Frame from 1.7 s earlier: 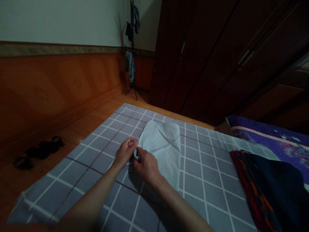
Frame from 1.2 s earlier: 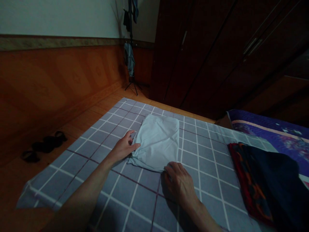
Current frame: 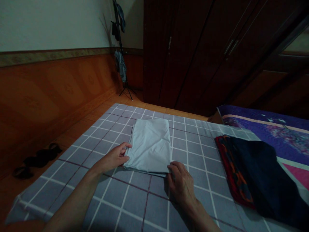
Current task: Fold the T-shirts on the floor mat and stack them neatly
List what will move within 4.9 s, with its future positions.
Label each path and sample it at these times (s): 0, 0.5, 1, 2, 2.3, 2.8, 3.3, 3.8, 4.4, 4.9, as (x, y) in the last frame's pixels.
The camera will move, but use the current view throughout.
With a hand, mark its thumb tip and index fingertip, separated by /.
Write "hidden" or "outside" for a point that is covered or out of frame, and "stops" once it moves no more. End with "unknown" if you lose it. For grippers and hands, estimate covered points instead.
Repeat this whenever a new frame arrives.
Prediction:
pale blue T-shirt: (150, 146) (152, 149) (171, 183) (167, 169) (167, 168) (167, 169) (170, 173) (163, 177) stops
left hand: (128, 158)/(132, 149) (131, 165)/(130, 152) (144, 165)/(145, 159) (147, 147)/(145, 144) (145, 146)/(142, 144) (144, 138)/(141, 139) (149, 139)/(149, 139) (154, 169)/(154, 150) (179, 152)/(180, 141) (181, 153)/(182, 140)
right hand: (172, 173)/(167, 168) (180, 178)/(174, 177) (212, 215)/(206, 205) (153, 201)/(147, 196) (148, 203)/(146, 196) (148, 207)/(142, 200) (150, 211)/(147, 199) (170, 186)/(172, 164) (168, 191)/(170, 166) (168, 192)/(170, 167)

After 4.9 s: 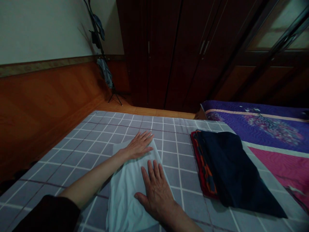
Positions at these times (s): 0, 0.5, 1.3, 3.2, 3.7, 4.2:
pale blue T-shirt: (133, 180) (136, 180) (134, 180) outside (260, 165) (241, 174)
left hand: (153, 152)/(155, 139) (130, 173)/(136, 153) (114, 184)/(117, 165) (262, 144)/(256, 143) (252, 182)/(241, 176) (227, 190)/(213, 193)
right hand: (137, 195)/(142, 168) (137, 195)/(142, 167) (148, 181)/(153, 162) unknown

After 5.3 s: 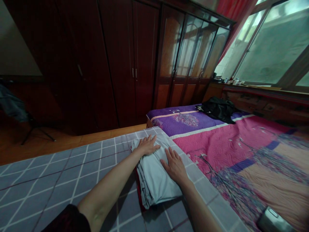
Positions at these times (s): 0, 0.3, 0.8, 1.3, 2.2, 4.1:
pale blue T-shirt: (155, 171) (155, 174) (154, 174) (155, 158) (155, 162) (168, 164)
navy T-shirt: (164, 204) hidden hidden hidden hidden (150, 215)
red T-shirt with white trim: (139, 192) (139, 192) (139, 192) hidden hidden (127, 179)
left hand: (160, 146)/(156, 136) (166, 148)/(168, 140) (165, 151)/(163, 141) (165, 195)/(165, 169) (157, 210)/(162, 182) outside
right hand: (162, 160)/(166, 150) (160, 161)/(167, 149) (159, 163)/(166, 150) (161, 163)/(166, 150) (166, 157)/(172, 150) (165, 156)/(167, 161)

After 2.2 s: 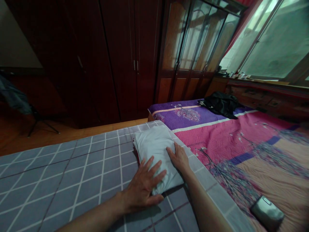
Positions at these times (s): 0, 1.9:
pale blue T-shirt: (157, 153) (169, 155)
left hand: (160, 194)/(165, 170) outside/(20, 224)
right hand: (168, 148)/(173, 142) (167, 147)/(169, 152)

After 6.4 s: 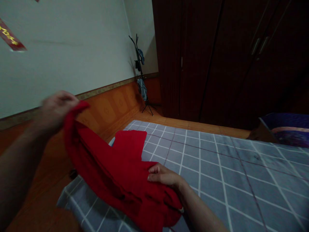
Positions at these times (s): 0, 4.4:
red T-shirt with white trim: (123, 184) (93, 169)
left hand: (87, 102)/(88, 100) (117, 116)/(115, 113)
right hand: (148, 178)/(149, 180) (162, 158)/(160, 156)

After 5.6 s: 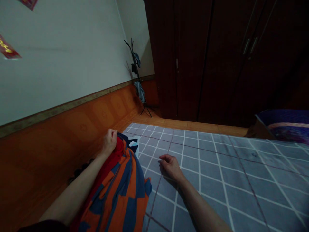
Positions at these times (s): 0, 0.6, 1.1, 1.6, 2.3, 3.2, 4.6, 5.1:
pale blue T-shirt: (135, 140) (135, 140) (135, 140) (135, 140) (135, 135) (132, 134) hidden hidden
navy T-shirt: (128, 141) (124, 162) (119, 185) (128, 183) (128, 182) (128, 181) hidden hidden
orange and blue striped T-shirt: (121, 193) (113, 169) (108, 153) hidden hidden hidden hidden hidden
red T-shirt with white trim: (106, 168) (100, 166) (96, 165) (97, 164) (96, 165) (96, 165) hidden hidden

